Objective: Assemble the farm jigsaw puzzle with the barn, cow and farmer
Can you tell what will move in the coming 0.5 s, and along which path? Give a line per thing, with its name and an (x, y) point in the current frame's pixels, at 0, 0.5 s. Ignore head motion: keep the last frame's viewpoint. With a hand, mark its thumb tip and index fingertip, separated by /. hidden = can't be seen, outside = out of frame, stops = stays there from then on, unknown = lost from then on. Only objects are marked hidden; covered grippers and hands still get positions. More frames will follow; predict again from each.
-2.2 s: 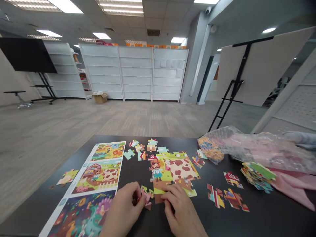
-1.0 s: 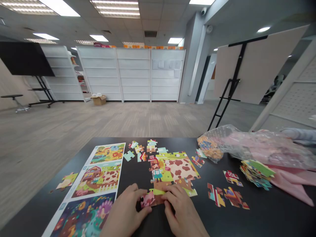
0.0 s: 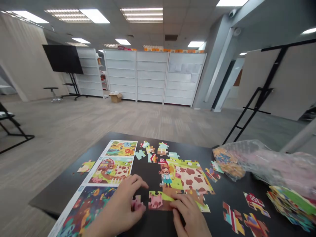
left hand: (138, 210)/(148, 191) (132, 215)/(145, 196)

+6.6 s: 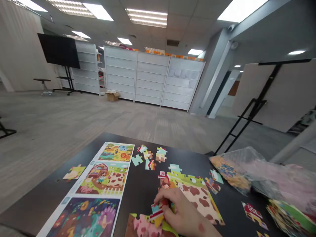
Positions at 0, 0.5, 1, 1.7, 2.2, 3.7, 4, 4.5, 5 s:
yellow-green grass puzzle piece: (75, 172) (75, 172) (75, 172) (115, 193) (141, 206) (141, 205) (140, 207) (140, 211) (141, 208)
red, blue and yellow striped puzzle piece: (158, 213) (158, 210) (158, 207) (163, 196) (161, 196) (160, 195) (155, 205) (151, 209) (152, 208)

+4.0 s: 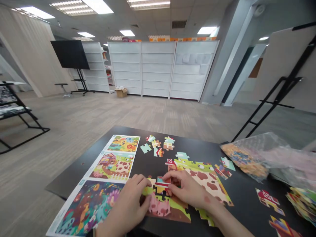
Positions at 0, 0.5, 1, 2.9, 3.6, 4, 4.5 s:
red, blue and yellow striped puzzle piece: (162, 186) (160, 189) (160, 188) (264, 216) stops
barn roof and sky puzzle piece: (159, 152) (159, 152) (159, 152) (159, 152) (158, 159) (163, 169) (162, 188)
right hand: (169, 186)/(163, 184) (169, 194)/(161, 191) (167, 195)/(161, 192) (224, 161)/(212, 157) (160, 166)/(154, 154) (163, 176)/(159, 162) (164, 179)/(167, 185)

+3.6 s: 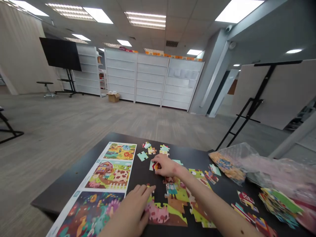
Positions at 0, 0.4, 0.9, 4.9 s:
barn roof and sky puzzle piece: (155, 166) (161, 175) (160, 195) (159, 169)
right hand: (156, 173)/(151, 161) (161, 182)/(157, 169) (161, 186)/(164, 192) (163, 174)/(160, 174)

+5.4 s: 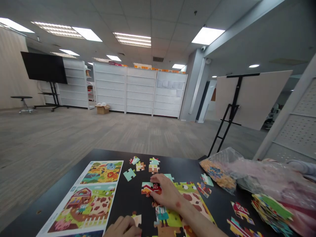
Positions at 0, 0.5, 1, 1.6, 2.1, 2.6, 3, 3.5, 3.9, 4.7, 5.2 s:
barn roof and sky puzzle piece: (147, 189) (146, 188) (145, 182) (141, 195) (141, 195) (139, 198) stops
pale blue sky and hill puzzle piece: (155, 161) (155, 161) (155, 161) (155, 161) (155, 161) (155, 161) (155, 161) (156, 161) (160, 159) (158, 179) (152, 177)
right hand: (153, 193)/(150, 181) (154, 191)/(148, 181) (170, 171)/(165, 164) (169, 174)/(164, 171) (169, 180)/(161, 174) (175, 178)/(166, 171) (181, 181)/(173, 179) (180, 184)/(173, 181) (180, 179)/(174, 179) (172, 191)/(167, 183) (171, 190)/(167, 184)

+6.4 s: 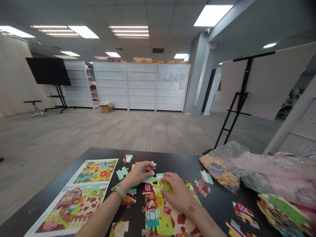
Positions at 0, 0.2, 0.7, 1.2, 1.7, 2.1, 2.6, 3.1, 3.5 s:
barn roof and sky puzzle piece: (130, 197) (130, 197) (130, 197) (130, 197) (130, 197) (130, 197) (132, 196) (144, 180) (144, 179)
left hand: (156, 173)/(155, 170) (157, 172)/(156, 171) (157, 174)/(156, 174) (153, 180)/(157, 177) (151, 187)/(155, 185) (136, 159)/(138, 159) (129, 207)/(133, 189) (144, 186)/(147, 174) (145, 186)/(149, 177)

